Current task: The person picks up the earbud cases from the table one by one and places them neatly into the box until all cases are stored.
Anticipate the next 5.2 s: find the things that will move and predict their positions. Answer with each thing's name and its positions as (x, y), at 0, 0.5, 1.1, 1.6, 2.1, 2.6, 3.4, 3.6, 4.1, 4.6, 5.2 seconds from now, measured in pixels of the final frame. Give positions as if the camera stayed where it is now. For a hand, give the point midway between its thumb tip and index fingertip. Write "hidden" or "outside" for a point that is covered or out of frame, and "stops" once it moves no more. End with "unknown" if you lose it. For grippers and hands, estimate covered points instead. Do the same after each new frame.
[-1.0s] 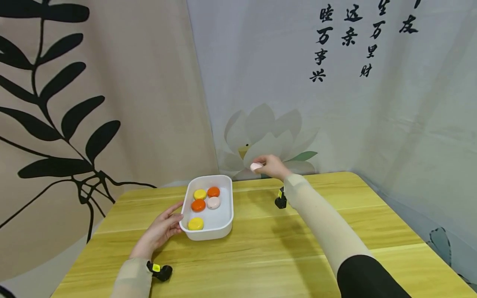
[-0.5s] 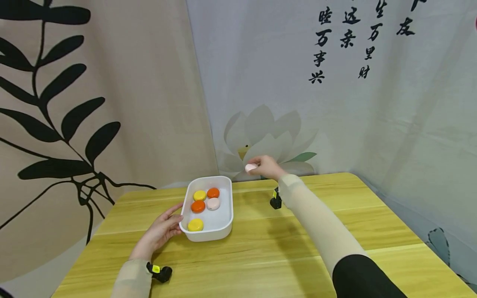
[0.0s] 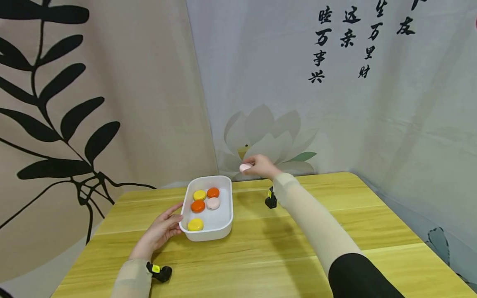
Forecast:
pale pink earbud case: (246, 167) (241, 168) (235, 170) (228, 171) (223, 173) (220, 177) (210, 182) (208, 184) (206, 187) (205, 190) (207, 195)
right hand: (238, 168) (234, 168) (228, 170) (221, 171) (217, 174) (213, 178) (203, 185) (202, 186) (200, 189) (198, 191) (200, 195)

